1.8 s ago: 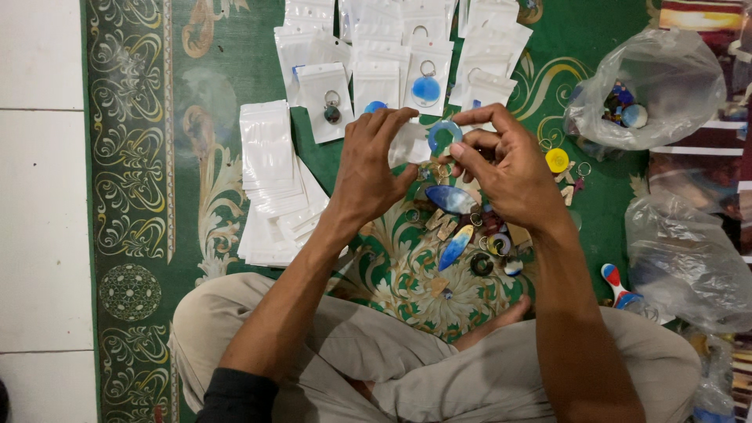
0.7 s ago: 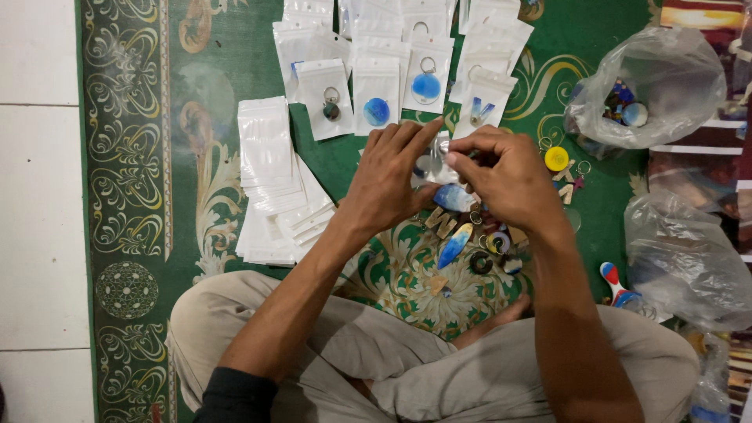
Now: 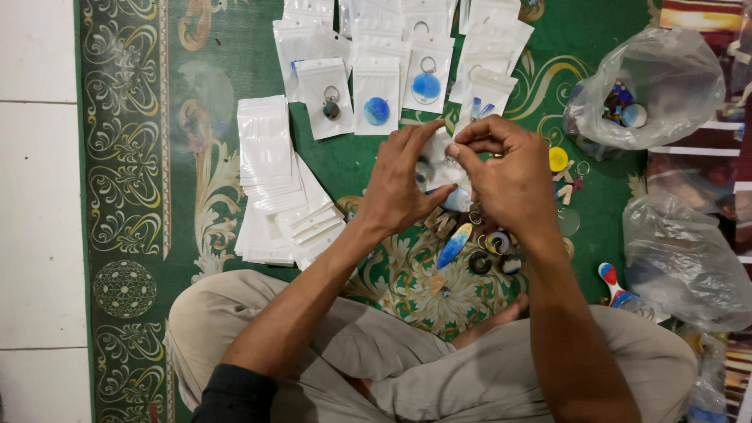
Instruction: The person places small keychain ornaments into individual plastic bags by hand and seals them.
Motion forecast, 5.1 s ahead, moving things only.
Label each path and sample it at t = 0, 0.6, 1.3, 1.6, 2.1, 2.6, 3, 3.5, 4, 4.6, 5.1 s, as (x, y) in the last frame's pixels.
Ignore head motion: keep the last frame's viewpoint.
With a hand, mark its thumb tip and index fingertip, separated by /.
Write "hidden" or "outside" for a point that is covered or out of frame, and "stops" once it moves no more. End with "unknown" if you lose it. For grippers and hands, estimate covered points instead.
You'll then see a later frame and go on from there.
blue letter C keychain: (423, 174) hidden hidden (402, 196) (406, 199) (400, 180) (404, 183) (410, 193) (409, 197) (413, 196) (418, 196)
small white zip bag: (437, 163) (435, 165) (439, 180) (419, 184) (426, 186) (419, 162) (421, 164) (422, 175) stops
left hand: (451, 187)/(442, 120) (454, 182)/(443, 121) (450, 199)/(452, 128) (425, 187)/(433, 163) (435, 187)/(435, 183) (429, 164)/(424, 164) (430, 162)/(427, 163) (430, 149)/(428, 155) (435, 152)/(429, 157) (427, 150)/(414, 160) (423, 143)/(421, 153)
right hand: (453, 146)/(457, 140) (444, 150)/(450, 140) (437, 160)/(441, 151) (435, 170)/(444, 160) (433, 174)/(444, 159) (454, 140)/(444, 156) (439, 149)/(444, 149) (436, 160)/(440, 160) (430, 157)/(434, 158) (438, 151)/(446, 159) (442, 141)/(455, 157)

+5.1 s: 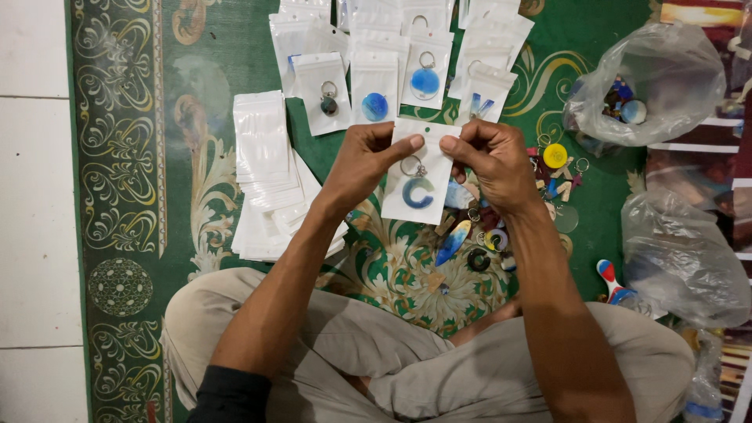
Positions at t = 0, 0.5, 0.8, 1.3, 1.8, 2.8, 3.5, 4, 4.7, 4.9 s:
blue letter C keychain: (417, 193) (416, 175) (411, 170) (460, 136) (475, 129) (485, 114) stops
small white zip bag: (421, 172) (416, 153) (412, 150) (464, 122) (484, 112) (487, 97) stops
small white zip bag: (261, 132) (261, 132) (261, 132) (261, 132) (261, 132) (261, 132) (261, 144) (264, 137) (405, 177) (422, 208)
left hand: (423, 139)/(420, 149) (398, 117)/(409, 135) (400, 122)/(408, 142) (431, 182)/(410, 146) (434, 218)/(439, 172) (353, 153)/(338, 124) (260, 152)/(239, 147) (283, 165)/(244, 143) (409, 155)/(400, 166) (445, 190)/(426, 203)
right hand: (442, 137)/(455, 153) (434, 143)/(439, 153) (428, 149)/(435, 154) (474, 133)/(476, 132) (458, 151)/(472, 124) (381, 173)/(381, 157) (267, 153)/(289, 148) (291, 155)/(299, 151) (423, 207)/(427, 215) (466, 176)/(468, 156)

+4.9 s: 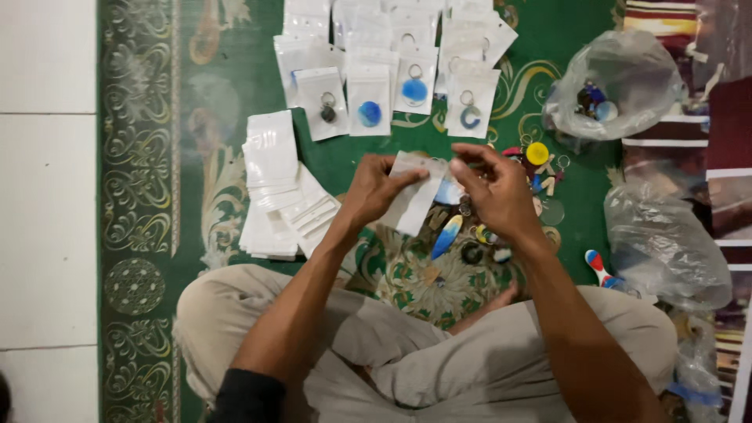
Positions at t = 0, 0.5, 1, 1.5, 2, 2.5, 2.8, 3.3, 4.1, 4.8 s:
small white zip bag: (412, 194) (411, 197) (419, 125) (437, 131) (426, 136) (413, 129) (404, 141) (404, 143) (408, 134) (438, 143)
left hand: (433, 179)/(416, 191) (433, 195)/(419, 195) (436, 161)/(426, 141) (428, 154)/(431, 149) (412, 166)/(412, 168) (416, 156)/(415, 154) (414, 158)/(409, 168) (406, 167)/(401, 170) (410, 139)/(404, 152) (421, 157)/(415, 152)
right hand: (450, 164)/(452, 148) (435, 177)/(428, 178) (427, 154)/(435, 150) (425, 163)/(425, 154) (421, 172)/(421, 171) (426, 160)/(423, 162) (416, 162)/(415, 165) (424, 159)/(425, 162) (422, 150)/(428, 154) (428, 157)/(433, 161)

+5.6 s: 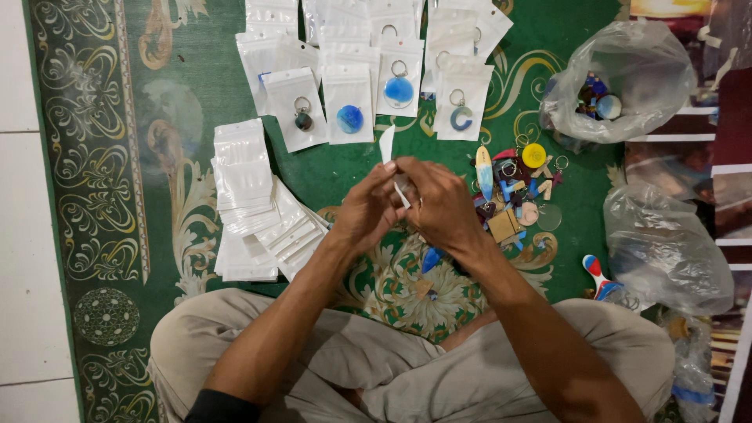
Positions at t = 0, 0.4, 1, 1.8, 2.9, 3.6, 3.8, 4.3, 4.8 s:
small white zip bag: (390, 156) (365, 172) (376, 159) (377, 153) (343, 146) (402, 174) (397, 185) (370, 162) (360, 155)
blue and white surfboard keychain: hidden hidden hidden (437, 202) (437, 202) (437, 202) (437, 202) (437, 202) (430, 178)
left hand: (394, 164)/(400, 167) (387, 157)/(400, 164) (402, 166)/(405, 166) (406, 176)/(405, 145) (392, 168)/(374, 128) (427, 226)/(407, 127) (420, 213)/(412, 152) (403, 179)/(376, 117) (394, 173)/(360, 120)
right hand: (403, 189)/(394, 174) (388, 185)/(393, 184) (401, 173)/(405, 182) (369, 247)/(378, 212) (389, 190)/(378, 209) (408, 170)/(412, 190) (401, 174)/(413, 198) (453, 201)/(456, 184) (446, 185)/(448, 171)

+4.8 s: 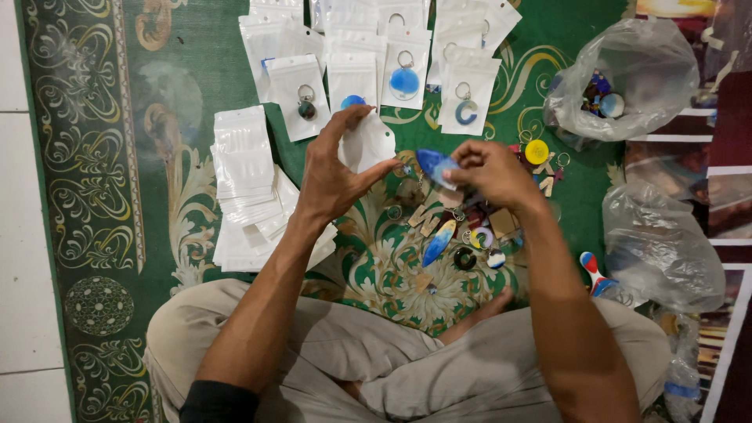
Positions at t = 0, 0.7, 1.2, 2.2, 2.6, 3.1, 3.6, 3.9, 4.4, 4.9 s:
small white zip bag: (367, 143) (368, 141) (376, 147) (369, 143) (369, 143) (389, 158) (388, 159) (397, 168) (399, 168) (418, 202)
blue and white surfboard keychain: (438, 168) (441, 171) (436, 162) (452, 179) (460, 189) stops
round translucent brown keychain: (407, 163) (407, 163) (408, 163) (410, 163) (414, 167) (438, 145) (430, 135) (428, 133) (427, 128) (441, 153)
left hand: (400, 162)/(367, 107) (401, 169)/(371, 102) (406, 175)/(376, 111) (400, 163)/(365, 106) (399, 164)/(366, 105) (417, 188)/(395, 121) (389, 193)/(407, 135) (411, 206)/(413, 143) (413, 203)/(418, 148) (430, 237)/(445, 176)
right hand: (449, 177)/(452, 164) (459, 169)/(456, 152) (464, 149)/(451, 140) (419, 208)/(409, 181) (424, 184)/(434, 177) (453, 130)/(449, 125) (445, 141)/(442, 114) (443, 142)/(441, 126) (455, 138)/(452, 122) (458, 132)/(454, 124)

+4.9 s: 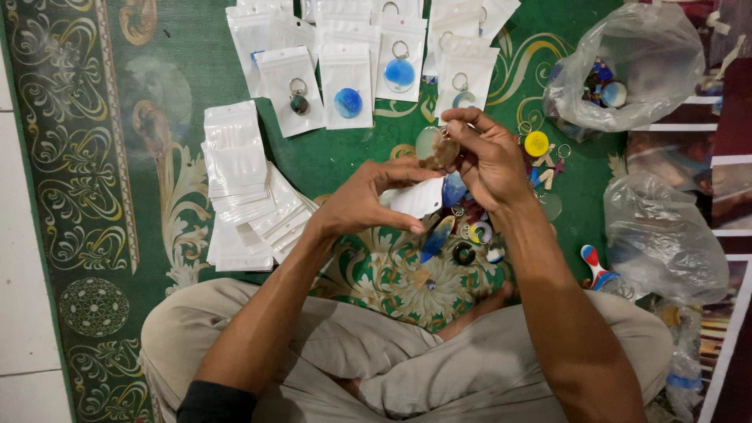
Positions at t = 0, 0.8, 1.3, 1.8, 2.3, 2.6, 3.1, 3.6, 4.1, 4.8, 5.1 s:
small white zip bag: (414, 199) (384, 172) (385, 161) (375, 174) (366, 174) (361, 169) (364, 177) stops
round translucent brown keychain: (436, 148) (445, 144) (426, 142) (426, 145) (409, 159) (402, 152) (407, 152) (399, 156) (396, 161) (397, 141) (406, 129)
left hand: (426, 234)/(441, 172) (378, 193)/(414, 144) (377, 188)/(407, 145) (356, 171)/(410, 144) (345, 171)/(402, 141) (341, 169)/(392, 139) (341, 174)/(390, 144) (332, 169)/(395, 140) (330, 174)/(390, 145) (341, 173)/(396, 153) (329, 170)/(398, 149)
right hand: (454, 125)/(450, 117) (431, 155)/(439, 147) (428, 178)/(433, 98) (432, 166)/(426, 111) (430, 163)/(418, 134) (418, 175)/(412, 120) (398, 180)/(407, 117) (405, 182)/(399, 122) (392, 189)/(396, 132) (408, 160)/(411, 139) (423, 148)/(420, 130)

